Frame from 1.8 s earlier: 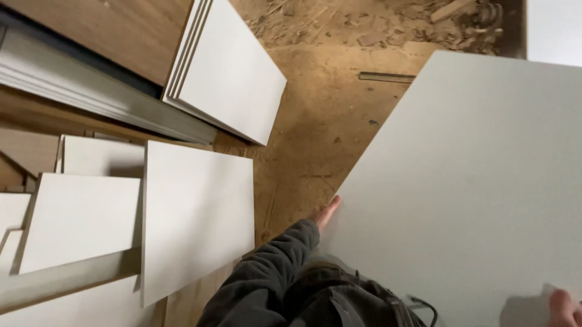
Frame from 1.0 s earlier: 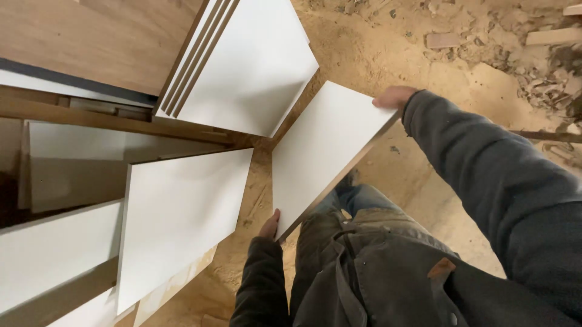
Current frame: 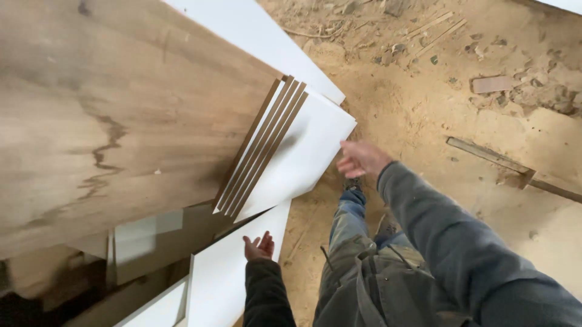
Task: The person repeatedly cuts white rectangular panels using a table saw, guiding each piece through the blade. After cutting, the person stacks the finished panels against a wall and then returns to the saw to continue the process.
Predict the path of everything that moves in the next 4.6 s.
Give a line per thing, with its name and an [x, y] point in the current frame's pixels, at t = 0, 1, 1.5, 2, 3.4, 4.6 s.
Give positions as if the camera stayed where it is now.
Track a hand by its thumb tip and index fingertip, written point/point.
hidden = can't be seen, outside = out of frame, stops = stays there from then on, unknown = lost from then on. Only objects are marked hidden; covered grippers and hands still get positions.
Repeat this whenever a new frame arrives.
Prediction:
left hand: [243, 236]/[259, 237] outside outside outside outside outside
right hand: [343, 142]/[342, 153] outside outside outside outside outside

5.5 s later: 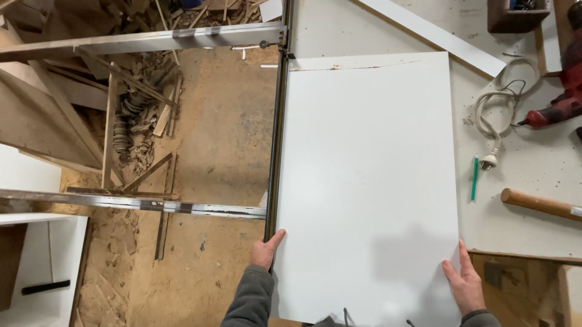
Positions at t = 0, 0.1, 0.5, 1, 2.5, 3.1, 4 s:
white rectangular panel: [368, 186] [368, 187] [368, 192] [361, 194] [338, 189] [333, 186] [350, 180]
sliding saw table with metal fence: [459, 100] [459, 100] [465, 96] [437, 90] [442, 77] [439, 75] [461, 64]
left hand: [282, 232]/[279, 241] [284, 232]/[279, 240] [284, 231]/[276, 235] [284, 261]/[288, 214] [255, 204]/[294, 185] [251, 200]/[291, 185] [263, 200]/[301, 185]
right hand: [444, 262]/[461, 241] [445, 261]/[462, 241] [445, 248]/[460, 231] [409, 215]/[438, 218] [263, 250]/[287, 235] [259, 242]/[285, 234] [277, 242]/[302, 233]

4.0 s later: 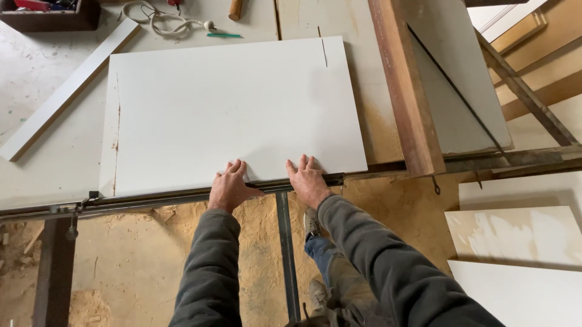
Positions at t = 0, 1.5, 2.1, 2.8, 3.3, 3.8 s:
white rectangular panel: [232, 115] [233, 24] outside outside outside [266, 68]
sliding saw table with metal fence: [123, 55] [128, 3] outside outside outside [166, 18]
left hand: [264, 198]/[243, 163] [261, 119]/[244, 93] [260, 88]/[243, 59] [260, 61]/[242, 36] [263, 80]/[244, 55] [275, 157]/[259, 131]
right hand: [302, 181]/[289, 158] [297, 109]/[285, 89] [295, 79]/[283, 60] [291, 62]/[283, 38] [295, 85]/[287, 63] [314, 159]/[305, 134]

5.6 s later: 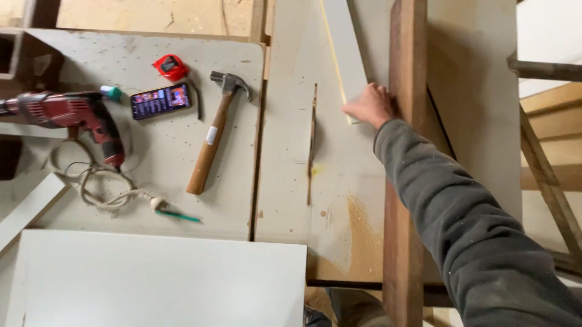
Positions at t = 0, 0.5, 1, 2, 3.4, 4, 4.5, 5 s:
white rectangular panel: [164, 286] [164, 286] outside [268, 278] outside outside outside outside
narrow white offcut strip: [344, 50] [482, 66] hidden hidden hidden hidden hidden hidden
sliding saw table with metal fence: [118, 186] [118, 186] [55, 234] [75, 268] stops
right hand: [343, 105]/[367, 86] [483, 158]/[507, 138] unknown

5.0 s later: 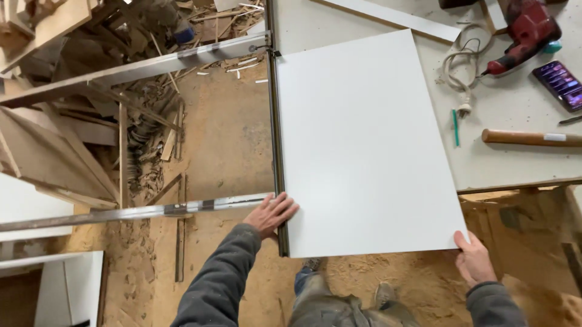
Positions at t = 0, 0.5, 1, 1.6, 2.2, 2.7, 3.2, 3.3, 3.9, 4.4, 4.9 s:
white rectangular panel: [366, 147] [374, 146] [348, 152] [370, 153] [380, 156] [384, 153] [385, 151] [387, 151] [355, 148] [284, 152] [292, 158]
sliding saw table with metal fence: [414, 45] [411, 59] [381, 58] [421, 62] [435, 62] [443, 61] [442, 58] [445, 58] [397, 51] [344, 67] [361, 96]
left hand: [273, 234]/[296, 201] [278, 234]/[321, 205] [268, 246]/[310, 217] [293, 194]/[323, 170] [305, 194]/[334, 171] [306, 194]/[336, 171] [309, 191]/[334, 167] [311, 190]/[335, 167] [278, 200]/[291, 172] [216, 223]/[213, 195] [230, 236]/[222, 244]
right hand: [460, 232]/[455, 227] [465, 230]/[490, 242] [376, 252]/[397, 261] [290, 222]/[329, 230] [312, 233]/[330, 218] [314, 231]/[331, 218] [314, 232]/[331, 221] [315, 231]/[332, 220] [281, 245]/[285, 249] [341, 242]/[345, 241] [420, 235]/[422, 239]

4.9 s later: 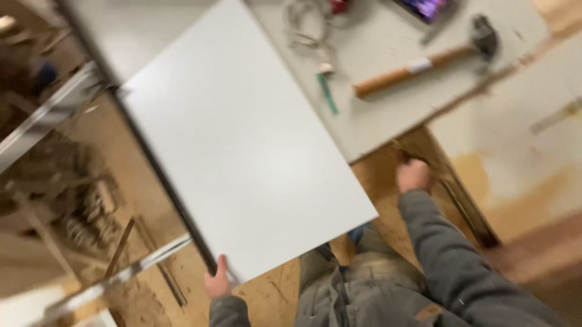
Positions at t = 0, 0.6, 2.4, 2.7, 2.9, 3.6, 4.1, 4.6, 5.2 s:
white rectangular panel: [244, 145] [248, 154] [236, 163] [174, 208] [152, 262] outside outside outside outside
sliding saw table with metal fence: [282, 45] [246, 2] [246, 2] hidden hidden hidden hidden hidden hidden
left hand: [220, 257]/[217, 266] [220, 264]/[219, 266] [209, 247]/[232, 248] [184, 307]/[216, 297] outside outside outside outside outside
right hand: [403, 166]/[406, 168] [394, 147]/[409, 146] unknown

